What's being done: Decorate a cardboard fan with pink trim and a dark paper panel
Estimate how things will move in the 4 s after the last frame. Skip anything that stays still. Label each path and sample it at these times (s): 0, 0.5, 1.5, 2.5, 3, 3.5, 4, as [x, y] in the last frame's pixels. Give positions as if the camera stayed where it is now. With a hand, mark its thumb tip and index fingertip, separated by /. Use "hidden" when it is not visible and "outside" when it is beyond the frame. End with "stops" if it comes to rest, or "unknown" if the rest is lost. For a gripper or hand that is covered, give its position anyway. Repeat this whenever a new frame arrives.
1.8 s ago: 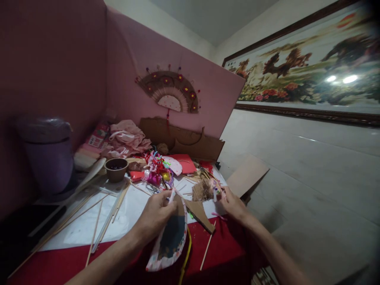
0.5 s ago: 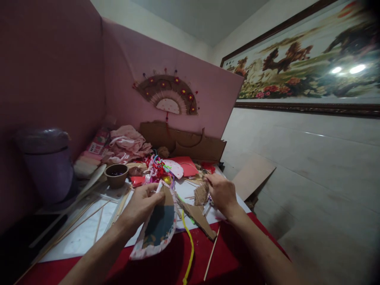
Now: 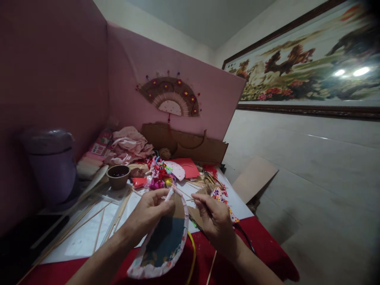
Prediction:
right hand: [198, 203]/[191, 198] [197, 205]/[190, 201] [198, 209]/[189, 203] [196, 213]/[187, 206] [205, 204]/[197, 201] [202, 211]/[191, 205] [203, 211]/[193, 206]

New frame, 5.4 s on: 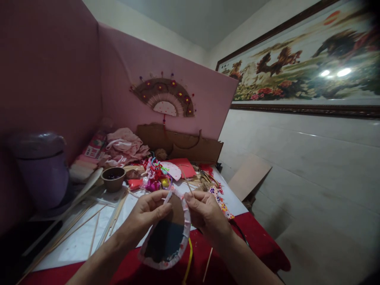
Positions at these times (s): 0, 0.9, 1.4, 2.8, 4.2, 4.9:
semicircular cardboard fan piece with pink fabric: [167, 231] [164, 226] [155, 206] [164, 195] [169, 198] [170, 216]
short wooden stick: [190, 189] [188, 186] [178, 189] [186, 191] [189, 190] hidden
left hand: [173, 205]/[179, 199] [171, 195]/[177, 191] [153, 183]/[154, 183] [147, 178]/[157, 178] [169, 197]/[168, 196] [162, 189]/[164, 196]
right hand: [186, 193]/[193, 208] [183, 188]/[181, 195] [174, 191]/[175, 207] [174, 194]/[179, 208] [182, 196]/[182, 205] [181, 207]/[185, 215]

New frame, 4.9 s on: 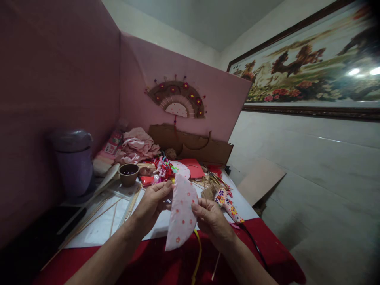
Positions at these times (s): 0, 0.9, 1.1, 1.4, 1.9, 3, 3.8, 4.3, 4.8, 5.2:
semicircular cardboard fan piece with pink fabric: [182, 212] [194, 186] [190, 169] [183, 172] stops
short wooden stick: hidden [203, 170] [197, 156] [207, 145] [219, 161] [210, 165] [210, 167] [210, 168] [217, 168] [221, 169]
yellow pipe cleaner: [199, 252] [199, 252] [199, 252] [199, 252] [199, 252] [197, 210] [197, 180] [198, 189] [200, 189] [201, 188]
left hand: [175, 185]/[177, 192] [177, 189]/[175, 196] [176, 190]/[174, 196] [171, 190]/[171, 193] [160, 182]/[160, 190] [184, 196]/[182, 194] [188, 197]/[183, 206] [195, 204]/[186, 209] [192, 209]/[186, 216] [186, 204]/[184, 210]
right hand: [193, 204]/[196, 213] [200, 178]/[206, 189] [196, 161]/[196, 163] [203, 148]/[200, 154] [218, 169]/[212, 171] [214, 171]/[208, 175] [183, 190]/[185, 196] [199, 176]/[200, 187] [204, 173]/[207, 184] [210, 171]/[208, 181]

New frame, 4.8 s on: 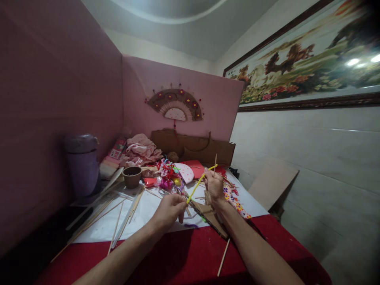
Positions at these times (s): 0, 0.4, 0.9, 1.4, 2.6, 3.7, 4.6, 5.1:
short wooden stick: [216, 162] [220, 163] [227, 163] [226, 162] [206, 164] [198, 167] [201, 166] hidden
yellow pipe cleaner: [199, 182] [199, 181] [202, 182] [201, 183] [192, 183] [191, 180] [191, 177] [171, 159]
left hand: [192, 202]/[187, 209] [187, 199]/[185, 205] [186, 203]/[186, 208] [180, 210]/[184, 214] [192, 203]/[187, 209] [188, 198]/[183, 204] [185, 193]/[181, 201] [167, 179]/[167, 185]
right hand: [203, 168]/[207, 179] [209, 166]/[208, 177] [214, 164]/[211, 173] [213, 165]/[210, 173] [196, 172]/[197, 182] [191, 176]/[194, 188] [192, 175]/[188, 182] [193, 178]/[192, 187]

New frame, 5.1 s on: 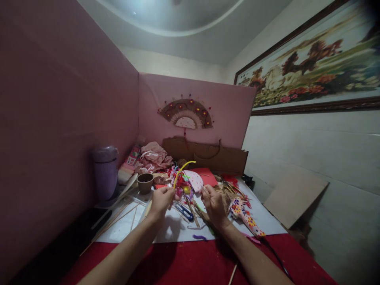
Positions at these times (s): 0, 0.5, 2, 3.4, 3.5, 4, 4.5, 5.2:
yellow pipe cleaner: [181, 169] [163, 153] [151, 157] stops
left hand: [177, 188]/[177, 193] [155, 161]/[155, 163] [205, 174]/[204, 183] [173, 174]/[175, 183] stops
right hand: [202, 188]/[201, 196] [199, 189]/[202, 199] [199, 189]/[196, 193] [202, 185]/[200, 193] [200, 188]/[197, 191] [198, 190]/[197, 190] [204, 183]/[202, 188] [203, 183]/[202, 188]

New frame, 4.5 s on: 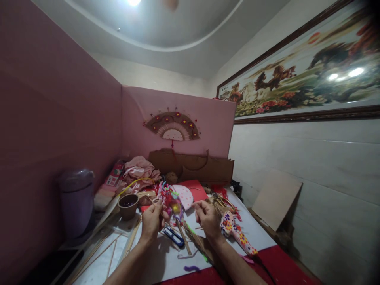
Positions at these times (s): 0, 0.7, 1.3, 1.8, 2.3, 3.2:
short wooden stick: [152, 201] [152, 201] [137, 194] [120, 191] [122, 191] [160, 203]
left hand: [164, 198]/[165, 207] [164, 198]/[165, 206] [149, 188]/[151, 195] [126, 183]/[133, 187] [130, 185]/[136, 189] [171, 199]/[171, 206]
right hand: [194, 203]/[193, 208] [194, 203]/[193, 209] [201, 200]/[203, 210] [200, 206]/[199, 205] [199, 206]/[199, 213] [182, 222]/[181, 225]

